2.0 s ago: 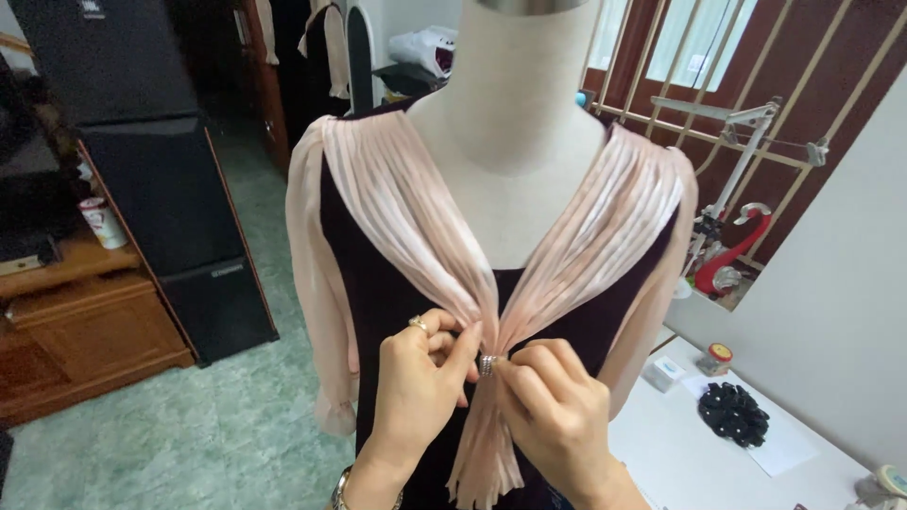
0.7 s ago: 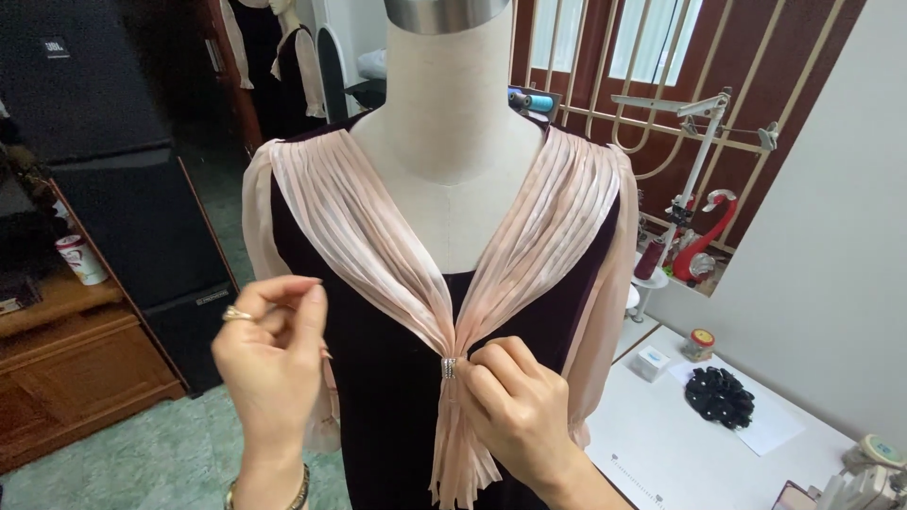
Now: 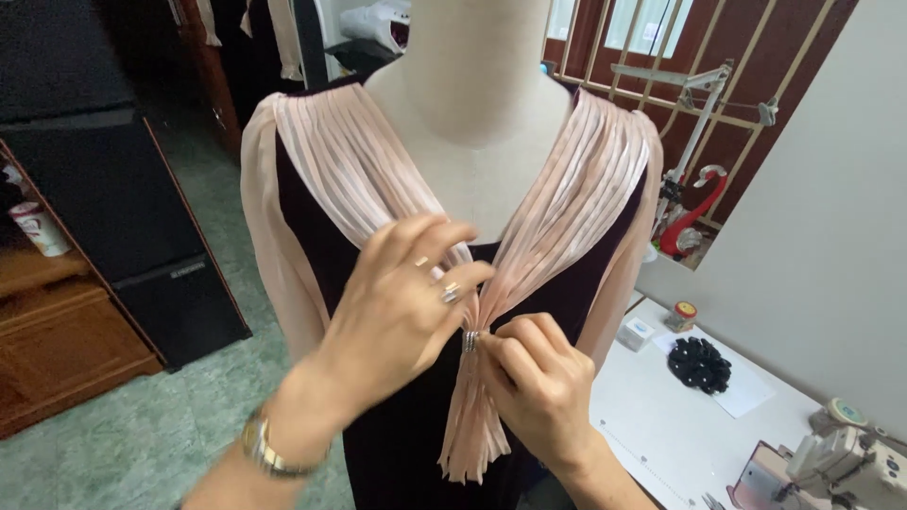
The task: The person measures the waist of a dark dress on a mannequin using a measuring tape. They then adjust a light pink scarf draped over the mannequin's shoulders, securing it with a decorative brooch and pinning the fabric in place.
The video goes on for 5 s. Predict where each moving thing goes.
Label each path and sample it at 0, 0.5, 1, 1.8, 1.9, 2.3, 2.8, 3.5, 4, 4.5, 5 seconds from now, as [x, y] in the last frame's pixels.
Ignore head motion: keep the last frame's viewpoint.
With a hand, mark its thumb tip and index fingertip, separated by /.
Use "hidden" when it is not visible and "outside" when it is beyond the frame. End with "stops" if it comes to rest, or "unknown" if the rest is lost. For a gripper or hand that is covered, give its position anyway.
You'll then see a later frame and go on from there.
left hand: [470, 305]/[484, 269] [487, 244]/[489, 254] [487, 258]/[487, 259] [472, 308]/[464, 285] [467, 313]/[481, 282] [473, 305]/[477, 283] [481, 299]/[479, 279] [471, 332]/[472, 292] [473, 347]/[488, 285] [476, 341]/[485, 289] [473, 341]/[480, 303]
right hand: [484, 330]/[491, 349] [477, 332]/[486, 355] [477, 329]/[488, 353] [475, 332]/[486, 355] [483, 335]/[478, 347] [485, 337]/[480, 348] [489, 336]/[482, 346] [486, 339]/[493, 349] [488, 339]/[494, 355] [528, 362]/[529, 348] [482, 362]/[486, 355]

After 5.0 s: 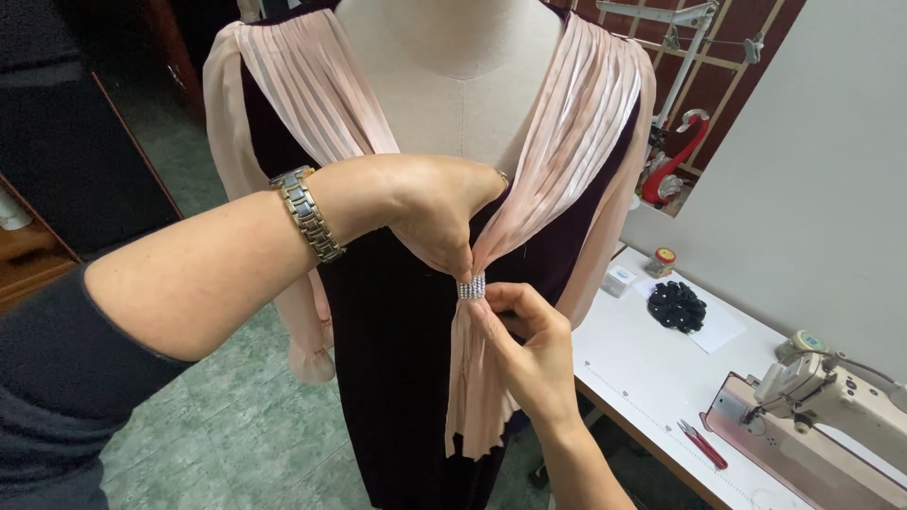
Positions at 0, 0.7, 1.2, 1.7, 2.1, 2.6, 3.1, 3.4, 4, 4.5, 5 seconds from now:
left hand: [462, 285]/[467, 247] [465, 296]/[471, 229] [466, 299]/[475, 233] [468, 303]/[473, 228] [467, 292]/[472, 234] [462, 286]/[473, 232] [461, 289]/[471, 229] [459, 281]/[468, 229] [457, 286]/[465, 230] [462, 292]/[477, 230] [464, 282]/[478, 229]
right hand: [471, 306]/[475, 299] [472, 302]/[474, 295] [472, 302]/[472, 294] [472, 304]/[472, 296] [484, 299]/[496, 283] [482, 287]/[485, 296] [481, 278]/[483, 289] [476, 280]/[483, 288] [477, 282]/[479, 292] [484, 277]/[482, 291] [528, 226]/[525, 229]

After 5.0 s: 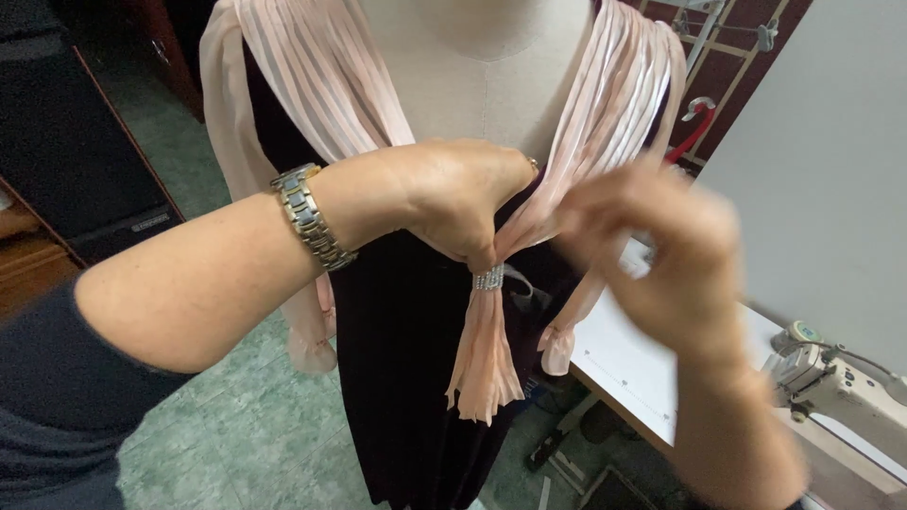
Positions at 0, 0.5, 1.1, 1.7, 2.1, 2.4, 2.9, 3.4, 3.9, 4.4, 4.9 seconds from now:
light pink pleated scarf: [506, 244] [512, 240] [517, 224] [516, 225] [519, 231] [513, 226] [506, 234] [502, 236] [503, 239] [496, 243] [495, 240]
silver rhinestone brooch: [486, 278] [494, 274] [502, 252] [499, 247] [501, 252] [495, 251] [488, 258] [485, 258] [485, 262] [481, 270] [478, 268]
sewing needle with thread: hidden hidden hidden hidden hidden [520, 120] hidden hidden hidden [567, 11] hidden
left hand: [485, 277]/[499, 222] [483, 263]/[493, 213] [484, 235]/[490, 181] [478, 216]/[496, 190] [482, 227]/[507, 192] [478, 233]/[483, 197] [470, 236]/[476, 209] [467, 234]/[475, 213] [463, 244]/[474, 216] [461, 260]/[463, 210] [462, 265]/[465, 213]
right hand: [563, 221]/[561, 224] [492, 167]/[484, 198] [488, 80]/[472, 128] [520, 170]/[486, 203] [543, 143]/[517, 172] [528, 113]/[512, 116] [504, 93]/[514, 103] [499, 145]/[494, 143] outside/[569, 30] [559, 31]/[559, 31] [591, 1]/[583, 27]

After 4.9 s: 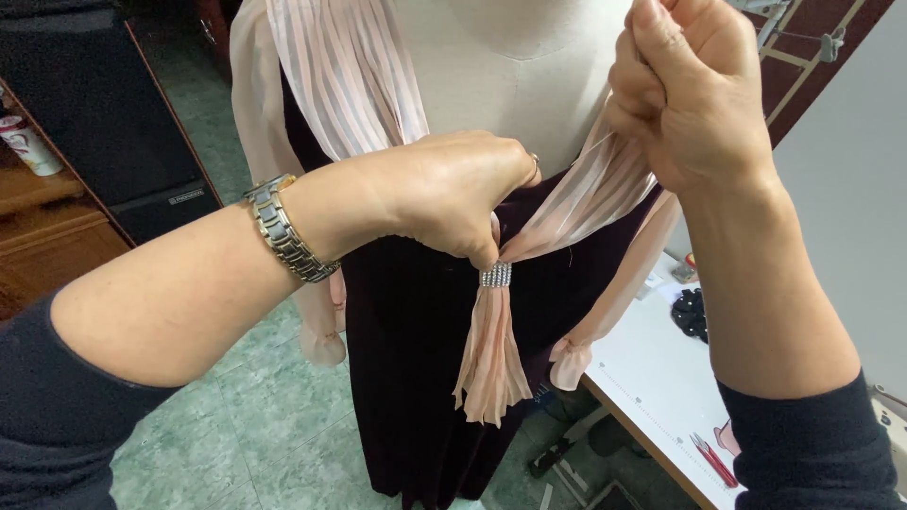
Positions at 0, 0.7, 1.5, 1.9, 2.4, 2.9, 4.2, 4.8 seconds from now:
left hand: [479, 270]/[486, 217] [474, 278]/[490, 222] [482, 269]/[485, 226] [473, 260]/[490, 222] [480, 266]/[485, 225] [481, 274]/[488, 229] [481, 265]/[491, 231] [487, 277]/[468, 223]
right hand: [641, 1]/[629, 28] outside/[776, 41] [609, 91]/[600, 52] [544, 215]/[531, 170] [518, 228]/[523, 189] [517, 266]/[526, 207] [518, 263]/[502, 238] [507, 259]/[481, 220]

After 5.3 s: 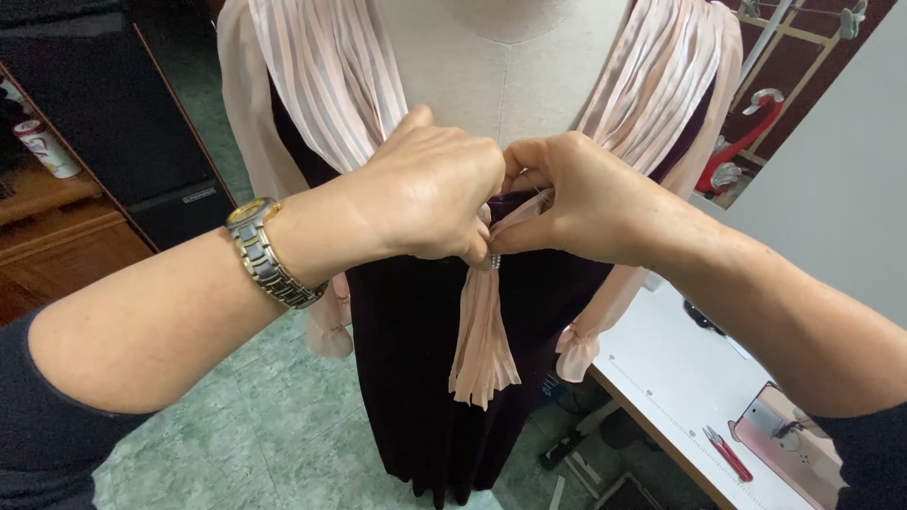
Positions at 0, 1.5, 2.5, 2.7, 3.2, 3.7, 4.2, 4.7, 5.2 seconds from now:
silver rhinestone brooch: [492, 261] [491, 247] [488, 247] [490, 247] [491, 245] stops
left hand: [489, 275]/[460, 238] [470, 240]/[449, 206] [455, 220]/[448, 208] [474, 235]/[453, 214] [464, 228]/[445, 223] [497, 227]/[442, 212] [490, 230]/[444, 208] [482, 226]/[447, 212] [482, 218]/[444, 208]
right hand: [497, 251]/[477, 203] [733, 46]/outside [530, 111]/[540, 133] [512, 148]/[529, 152] [514, 156]/[525, 170] [515, 162]/[524, 181] [516, 177]/[516, 188] [522, 172]/[524, 190] [524, 170]/[531, 182]

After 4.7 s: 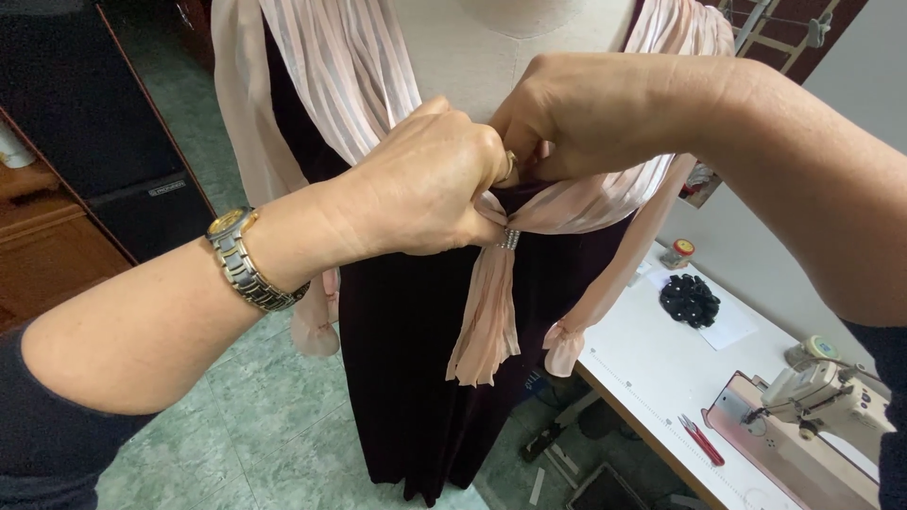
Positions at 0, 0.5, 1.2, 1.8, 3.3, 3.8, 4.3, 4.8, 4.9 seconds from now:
left hand: [491, 225]/[458, 211] [491, 217]/[456, 207] [482, 207]/[453, 203] [476, 213]/[454, 200] [483, 206]/[450, 203] [477, 206]/[447, 195] [486, 207]/[449, 202] [487, 212]/[449, 197] [485, 207]/[448, 192]
right hand: [532, 172]/[535, 190] [533, 169]/[541, 181] [509, 186]/[524, 199] [519, 186]/[523, 197] [500, 188]/[518, 201] [504, 178]/[512, 190] [510, 198]/[533, 206] [523, 189]/[530, 201] [530, 193]/[546, 205]

